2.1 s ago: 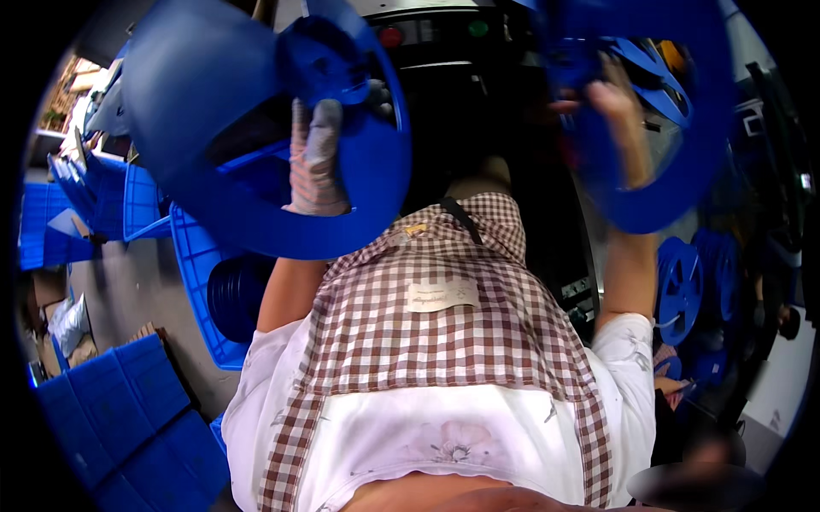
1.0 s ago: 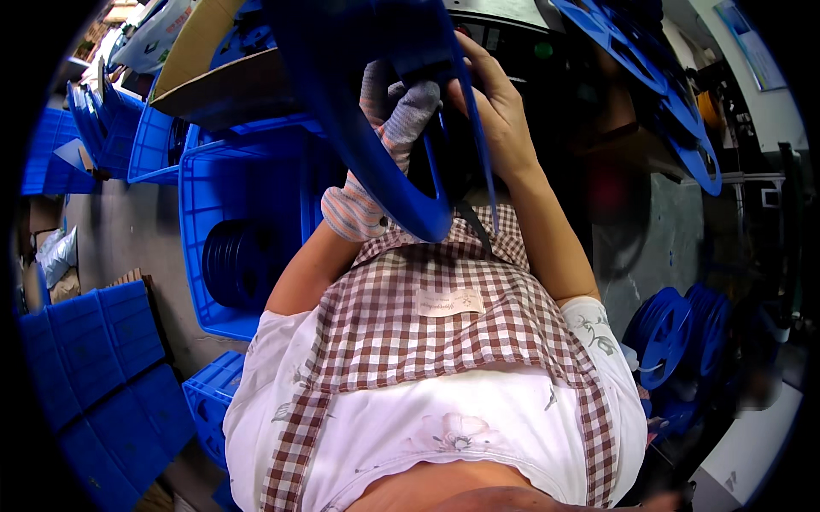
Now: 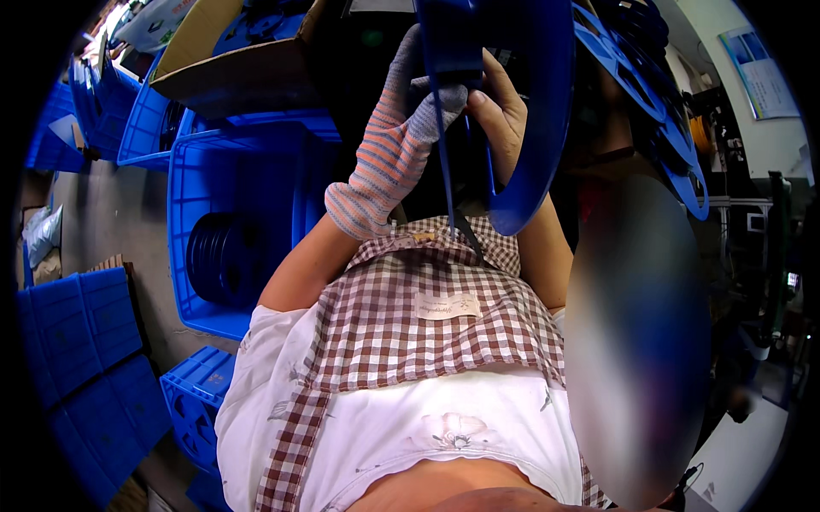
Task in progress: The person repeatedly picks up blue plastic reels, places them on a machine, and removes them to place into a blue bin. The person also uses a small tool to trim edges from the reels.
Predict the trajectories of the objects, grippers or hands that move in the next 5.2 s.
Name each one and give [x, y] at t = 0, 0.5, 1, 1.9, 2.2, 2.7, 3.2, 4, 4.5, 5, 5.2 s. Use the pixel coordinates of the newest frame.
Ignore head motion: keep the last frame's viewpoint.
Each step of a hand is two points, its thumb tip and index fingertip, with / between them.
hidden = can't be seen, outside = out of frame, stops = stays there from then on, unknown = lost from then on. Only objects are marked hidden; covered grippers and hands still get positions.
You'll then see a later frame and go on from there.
blue plastic reel half: [436, 83] [473, 32] outside outside outside outside outside outside outside [199, 101] [209, 155]
blue plastic reel half: [525, 77] outside outside outside outside outside outside outside outside [197, 86] [204, 140]
blue plastic reel half: hidden hidden hidden hidden [676, 42] [676, 42] [690, 95] [665, 178] [667, 187] [647, 182] [640, 179]
left hand: [450, 122]/[416, 39] [389, 45]/[392, 24] outside outside [369, 41]/[327, 4] [330, 51]/[306, 25] [545, 108]/[533, 104] [575, 231]/[617, 230] outside [83, 145]/[91, 129] [124, 186]/[135, 177]
right hand: [466, 96]/[471, 44] [525, 35]/outside outside outside [590, 89]/[610, 83] [597, 84]/[610, 62] [718, 170]/[709, 144] [675, 227]/[628, 183] [682, 242]/[646, 190] [680, 237]/[639, 195] [676, 238]/[635, 199]

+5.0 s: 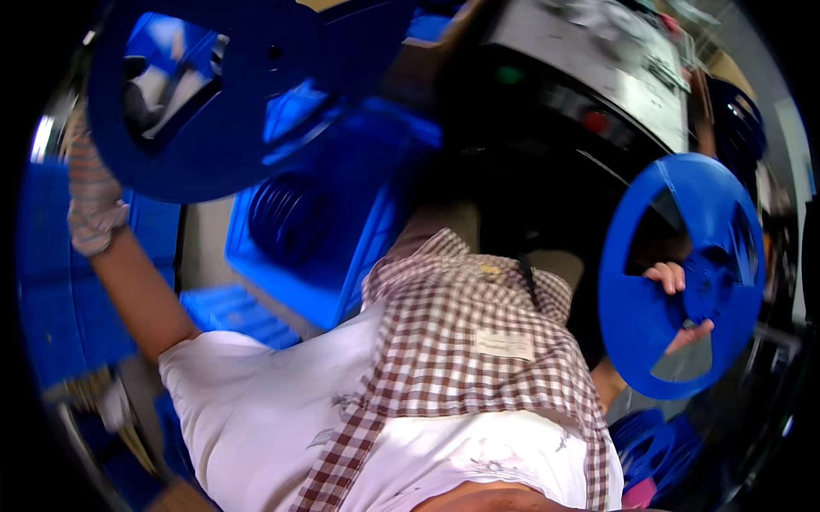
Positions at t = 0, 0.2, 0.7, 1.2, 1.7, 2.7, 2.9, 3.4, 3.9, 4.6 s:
blue plastic reel half: [272, 67] [273, 124] [301, 201] [282, 188] [277, 179] [275, 191] [285, 181] [317, 173] [332, 169] [276, 145]
blue plastic reel half: [274, 52] [272, 110] [314, 218] [298, 191] [294, 183] [293, 197] [304, 188] [332, 183] [349, 180] [296, 155]
blue plastic reel half: [702, 279] [697, 274] [678, 274] [673, 280] [678, 282] [747, 293] [731, 169] [744, 219] [766, 225] hidden
assembled blue plastic reel: [297, 215] [297, 215] [297, 215] [297, 215] [297, 215] [297, 215] [297, 215] [297, 215] [297, 215] [246, 146]
left hand: [125, 101]/[137, 81] [170, 143]/[185, 134] [264, 226]/[274, 216] [267, 203]/[258, 214] [248, 211]/[256, 202] [262, 203]/[268, 204] [273, 181]/[275, 179] [287, 198]/[287, 195] [316, 186]/[316, 182] [238, 166]/[238, 160]
right hand: [709, 325]/[689, 277] [706, 326]/[684, 279] [696, 319]/[680, 268] [693, 327]/[669, 274] [700, 323]/[675, 269] [743, 278]/[750, 266] [725, 181]/[742, 172] [739, 231]/[755, 232] [709, 184]/[712, 181] [676, 300]/[687, 291]

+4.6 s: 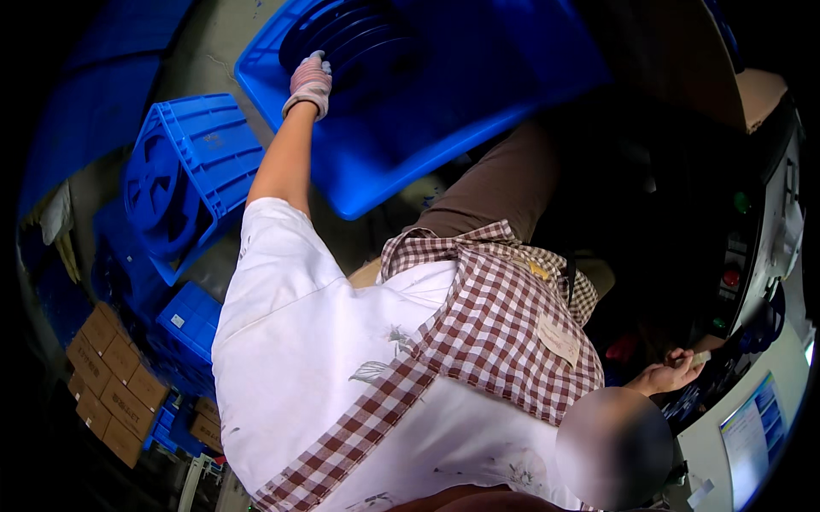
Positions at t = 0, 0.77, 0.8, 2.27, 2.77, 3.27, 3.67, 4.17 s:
blue plastic reel half: [372, 51] [492, 53] [502, 58] [601, 136] [611, 136] stops
blue plastic reel half: [391, 67] [500, 84] [512, 89] [590, 186] [602, 188] [603, 192] stops
assembled blue plastic reel: [352, 32] [468, 3] [487, 4] [632, 101] [643, 104] [644, 103] stops
small trimming knife: [700, 360] [659, 130] [655, 119] [675, 130] [671, 122] [674, 125] stops
left hand: [324, 59]/[324, 54] [412, 32]/[420, 3] [427, 35]/[436, 6] [574, 115]/[585, 85] [586, 124]/[597, 95] [586, 119]/[596, 94] [589, 123]/[601, 96] [590, 127]/[607, 94]
right hand: [693, 358]/[704, 354] [658, 155]/[648, 136] [657, 144]/[648, 126] [677, 141]/[690, 130] stops

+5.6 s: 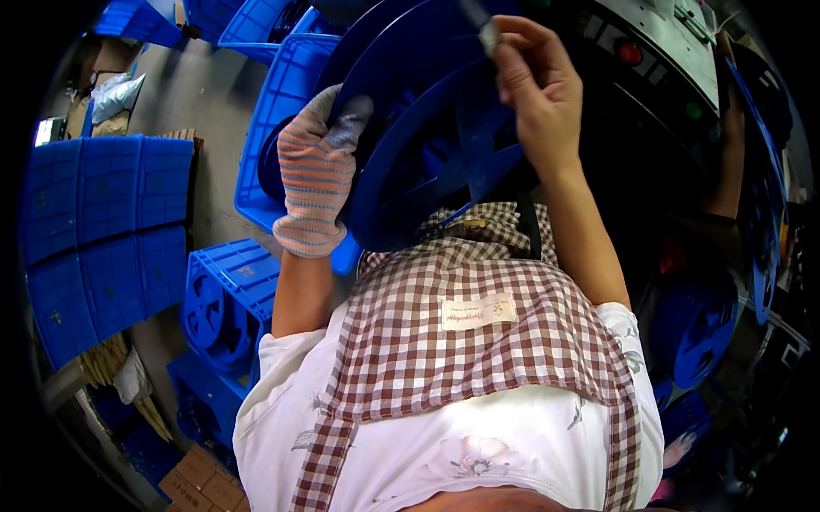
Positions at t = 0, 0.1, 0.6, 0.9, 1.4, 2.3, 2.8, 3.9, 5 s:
blue plastic reel half: [410, 96] [415, 97] [419, 99] [399, 124] [385, 126] [392, 137] [399, 140] [263, 196] [250, 196]
blue plastic reel half: [455, 156] [454, 161] [453, 160] [431, 163] [416, 165] [429, 178] [433, 181] [290, 191] [273, 185]
assembled blue plastic reel: [365, 58] [365, 59] [378, 56] [359, 74] [397, 62] [432, 68] [402, 87] [209, 220] [210, 219]
small trimming knife: [486, 31] [503, 24] [557, 35] [535, 36] [510, 36] [478, 54] [475, 57] [544, 171] [535, 172]
left hand: [351, 124]/[341, 91] [357, 125]/[345, 99] [340, 149]/[332, 129] [303, 168]/[299, 141] [285, 185]/[286, 166] [308, 215]/[306, 196] [321, 215]/[319, 194] [241, 199]/[237, 188] [254, 202]/[248, 199]
right hand: [494, 51]/[489, 26] [516, 40]/[507, 15] [571, 51]/[560, 27] [548, 47]/[539, 26] [522, 50]/[512, 31] [494, 56]/[487, 49] [492, 63]/[484, 53] [543, 157]/[521, 159] [538, 167]/[523, 160]

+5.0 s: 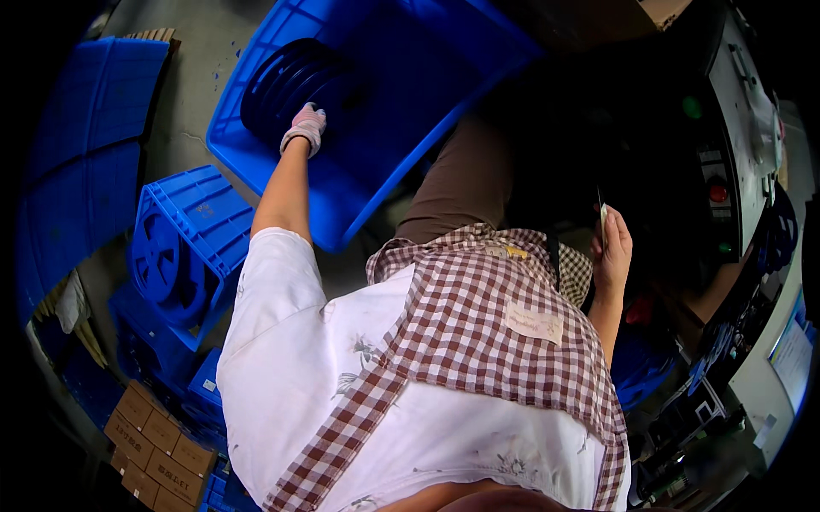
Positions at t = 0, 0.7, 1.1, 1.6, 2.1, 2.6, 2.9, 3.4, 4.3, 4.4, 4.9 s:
blue plastic reel half: [327, 100] [348, 101] [340, 170] stops
blue plastic reel half: [346, 105] [350, 115] [391, 109] stops
blue plastic reel half: hidden [787, 247] [787, 247] [779, 218] [788, 367] [779, 343] [743, 205] [740, 225] [691, 211] [695, 216] [694, 172]
blue plastic reel half: hidden outside outside outside outside hidden [732, 32] [647, 148] [721, 200] [729, 209] [746, 241]
assembled blue plastic reel: [305, 87] [387, 79] stops
small trimming knife: [603, 218] [753, 240] [731, 153] stops
left hand: [321, 110]/[315, 104] [346, 94]/[346, 87] [399, 82]/[407, 72] outside outside unknown
right hand: [609, 214]/[598, 203] [741, 240]/[745, 237] [769, 209]/[773, 199] [781, 221]/[790, 234] [783, 364]/[786, 358] [772, 340]/[781, 296] [751, 211]/[733, 170] [755, 287]/[730, 280] [730, 265]/[710, 209] [731, 259]/[721, 214] [722, 177]/[714, 140]

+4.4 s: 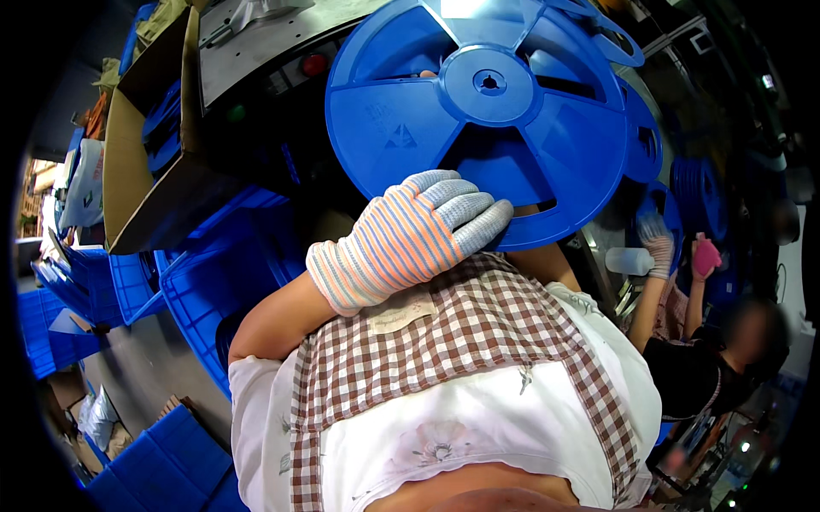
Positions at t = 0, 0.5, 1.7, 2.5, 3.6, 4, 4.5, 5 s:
blue plastic reel half: [493, 115] [446, 91] [299, 148] [372, 107] [365, 107] outside outside outside
blue plastic reel half: [488, 84] [495, 105] [205, 190] [275, 163] [273, 167] [301, 45] outside outside
left hand: [478, 231]/[505, 205] [426, 143]/[402, 68] [264, 167]/[292, 125] [311, 151]/[277, 116] [313, 154]/[289, 112] [193, 71]/[206, 44] [184, 51]/[201, 32] [238, 133]/[189, 105]
right hand: [531, 123]/[503, 89] [430, 83]/[422, 51] [303, 139]/[307, 68] [316, 143]/[320, 82] [323, 156]/[331, 68] [334, 8]/outside outside [457, 31]/outside

